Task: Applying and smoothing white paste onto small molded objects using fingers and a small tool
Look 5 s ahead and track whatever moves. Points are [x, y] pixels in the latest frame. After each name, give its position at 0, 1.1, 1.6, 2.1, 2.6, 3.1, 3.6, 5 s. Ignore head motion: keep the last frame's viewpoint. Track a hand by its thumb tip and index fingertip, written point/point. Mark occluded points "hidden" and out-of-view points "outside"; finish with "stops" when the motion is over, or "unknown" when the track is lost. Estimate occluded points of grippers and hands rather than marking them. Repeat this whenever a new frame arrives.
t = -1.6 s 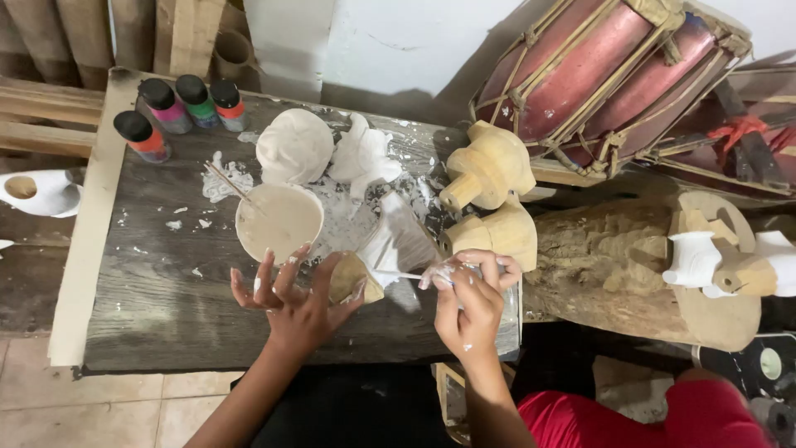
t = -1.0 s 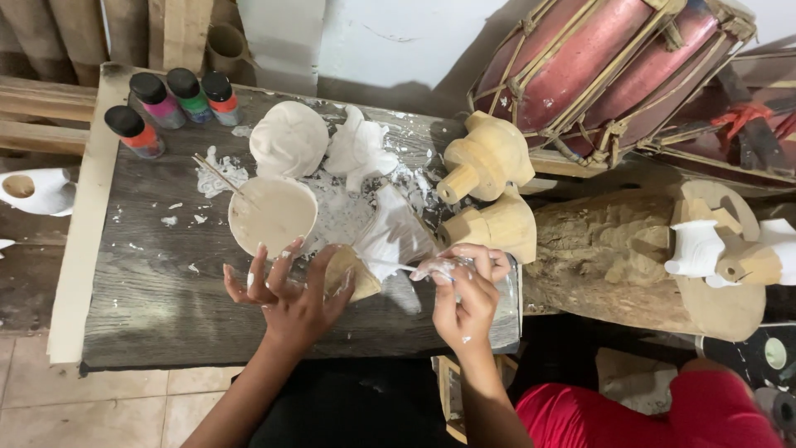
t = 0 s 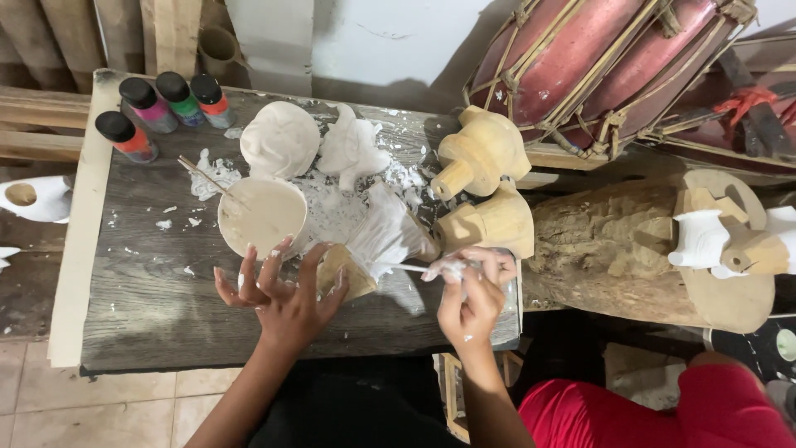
thin paste-covered brush: [419, 269] [447, 257] [377, 218] [289, 205] [313, 207] [337, 212] [461, 213] [468, 228]
cup of white paste: [262, 218] [262, 218] [262, 218] [262, 218] [295, 228] [297, 224] [305, 216] [300, 213]
wooden puppet torso half coated in white paste: [372, 244] [370, 241] [367, 248] [353, 266] [353, 266] [353, 266] [353, 266] [373, 237]
left hand: [340, 267]/[321, 253] [336, 259]/[314, 249] [336, 262]/[311, 252] [308, 254]/[169, 219] [312, 264]/[215, 212] [323, 258]/[235, 185] [323, 246]/[238, 187] [344, 265]/[296, 219]
right hand: [447, 269]/[434, 275] [483, 265]/[470, 269] [419, 217]/[408, 221] [288, 210]/[306, 206] [308, 210]/[324, 213] [331, 215]/[342, 226] [526, 199]/[497, 205] [527, 223]/[502, 228]

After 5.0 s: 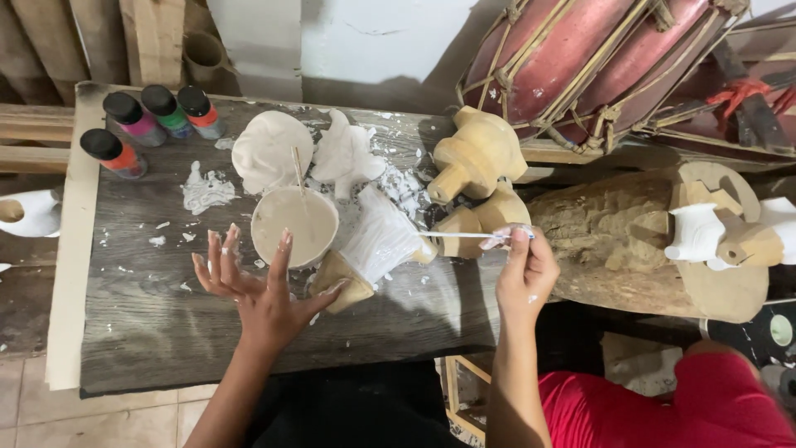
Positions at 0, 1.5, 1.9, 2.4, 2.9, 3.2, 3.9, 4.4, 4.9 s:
thin paste-covered brush: [465, 235] [471, 239] [460, 226] [475, 247] [484, 258] [474, 261] [298, 221] [290, 218] [447, 225]
wooden puppet torso half coated in white paste: [369, 249] [372, 246] [372, 247] [373, 249] [372, 250] [372, 249] [349, 283] [348, 285] [368, 254]
left hand: [341, 276]/[290, 234] [344, 279]/[298, 237] [346, 279]/[300, 237] [344, 281]/[302, 237] [346, 278]/[302, 239] [347, 281]/[300, 239] [346, 286]/[238, 231] [345, 282]/[239, 228] [334, 278]/[224, 229]
right hand: [524, 229]/[499, 234] [521, 233]/[500, 237] [508, 223]/[486, 228] [522, 243]/[498, 249] [536, 256]/[513, 263] [529, 255]/[506, 262] [292, 230]/[308, 227] [287, 225]/[305, 225] [497, 210]/[478, 211]

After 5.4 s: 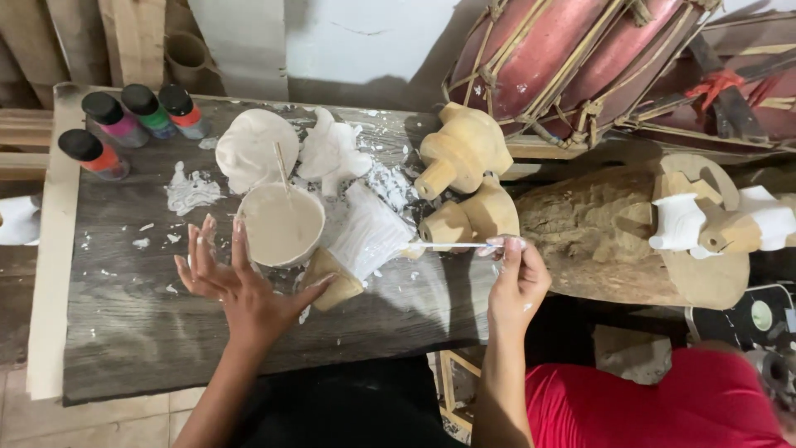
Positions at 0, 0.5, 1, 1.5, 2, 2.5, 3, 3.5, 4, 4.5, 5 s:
thin paste-covered brush: [455, 245] [451, 257] [457, 257] [450, 259] [468, 248] [469, 251] [470, 251] [473, 253] [460, 267] [458, 275] [449, 271]
left hand: [329, 268]/[238, 221] [329, 278]/[238, 223] [336, 273]/[230, 216] [330, 271]/[244, 231] [331, 272]/[240, 225] [335, 270]/[234, 217] [338, 268]/[231, 213] [337, 268]/[225, 214] [334, 270]/[241, 223] [337, 278]/[270, 237] [364, 292]/[353, 258]
right hand: [514, 238]/[494, 242] [505, 254]/[484, 260] [516, 257]/[495, 261] [505, 257]/[483, 263] [528, 251]/[505, 254] [528, 252]/[505, 255] [527, 253]/[504, 257] [531, 259]/[507, 262] [510, 272]/[488, 278] [489, 291]/[472, 291] [469, 282]/[458, 283]

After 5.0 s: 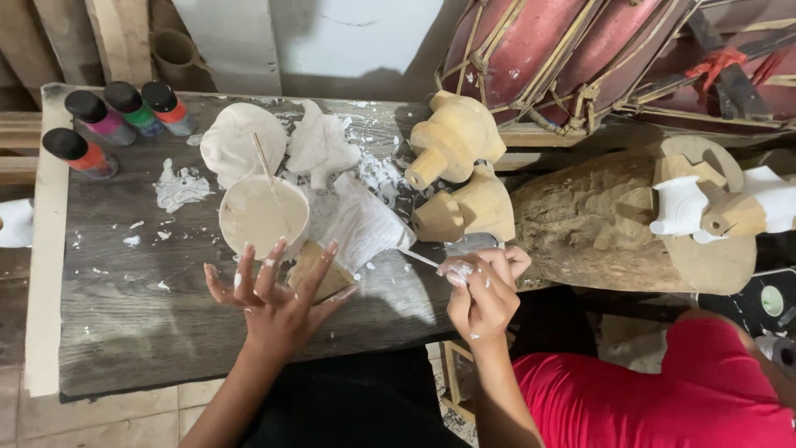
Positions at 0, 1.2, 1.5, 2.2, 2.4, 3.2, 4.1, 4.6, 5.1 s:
thin paste-covered brush: [429, 261] [451, 257] [435, 261] [428, 262] [430, 258] [426, 250] [417, 231] [385, 247] [378, 257]
left hand: [351, 286]/[337, 251] [357, 284]/[337, 244] [355, 277]/[329, 235] [345, 261]/[302, 228] [323, 252]/[300, 227] [300, 246]/[290, 219] [305, 251]/[291, 225] stops
right hand: [449, 272]/[440, 273] [481, 267]/[467, 271] [461, 269]/[449, 273] [463, 274]/[444, 273] [465, 272]/[447, 266] [469, 260]/[452, 262] [455, 242]/[439, 234] [420, 250]/[407, 249] [397, 278]/[392, 276]

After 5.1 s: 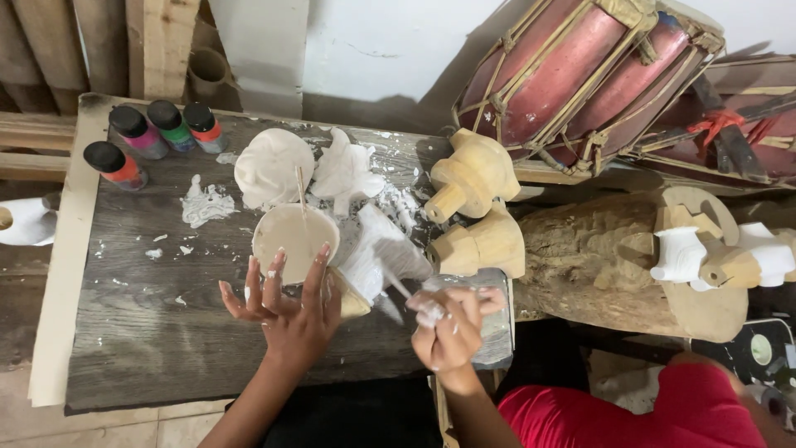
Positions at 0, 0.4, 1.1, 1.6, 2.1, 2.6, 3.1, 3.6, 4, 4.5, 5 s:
thin paste-covered brush: [403, 291] [433, 248] [424, 245] [402, 296] [426, 288] [446, 293] [420, 317] [418, 326] [449, 308] [448, 299] [450, 281]
right hand: [422, 313]/[414, 310] [476, 251]/[457, 252] [466, 242]/[453, 238] [438, 303]/[423, 314] [450, 307]/[443, 315] [493, 307]/[475, 307] [468, 332]/[446, 331] [453, 343]/[434, 336] [485, 329]/[461, 322] [482, 320]/[464, 317] [480, 295]/[466, 293]

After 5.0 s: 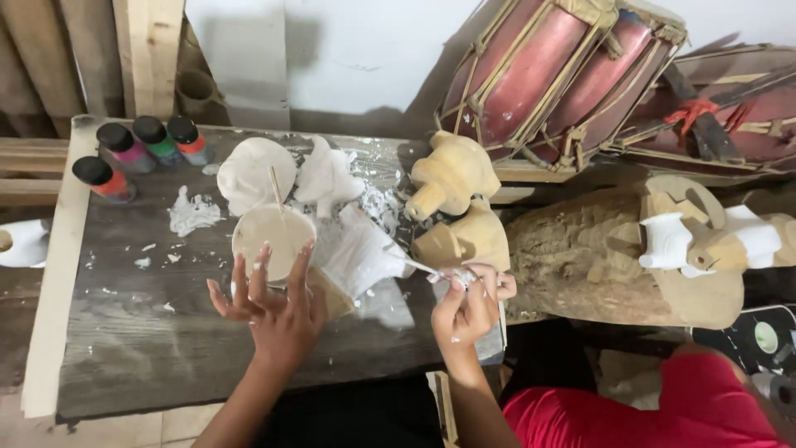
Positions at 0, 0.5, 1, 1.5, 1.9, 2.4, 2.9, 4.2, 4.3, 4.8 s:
thin paste-covered brush: [423, 268] [407, 245] [414, 226] [391, 244] [391, 208] [384, 226] [375, 221] [387, 250] [413, 234] [378, 291]
right hand: [451, 279]/[441, 279] [431, 259]/[420, 258] [455, 227]/[442, 234] [419, 257]/[403, 252] [430, 213]/[414, 216] [413, 231]/[405, 226] [399, 232]/[391, 234] [430, 247]/[418, 253] [450, 232]/[437, 234] [393, 313]/[390, 308]

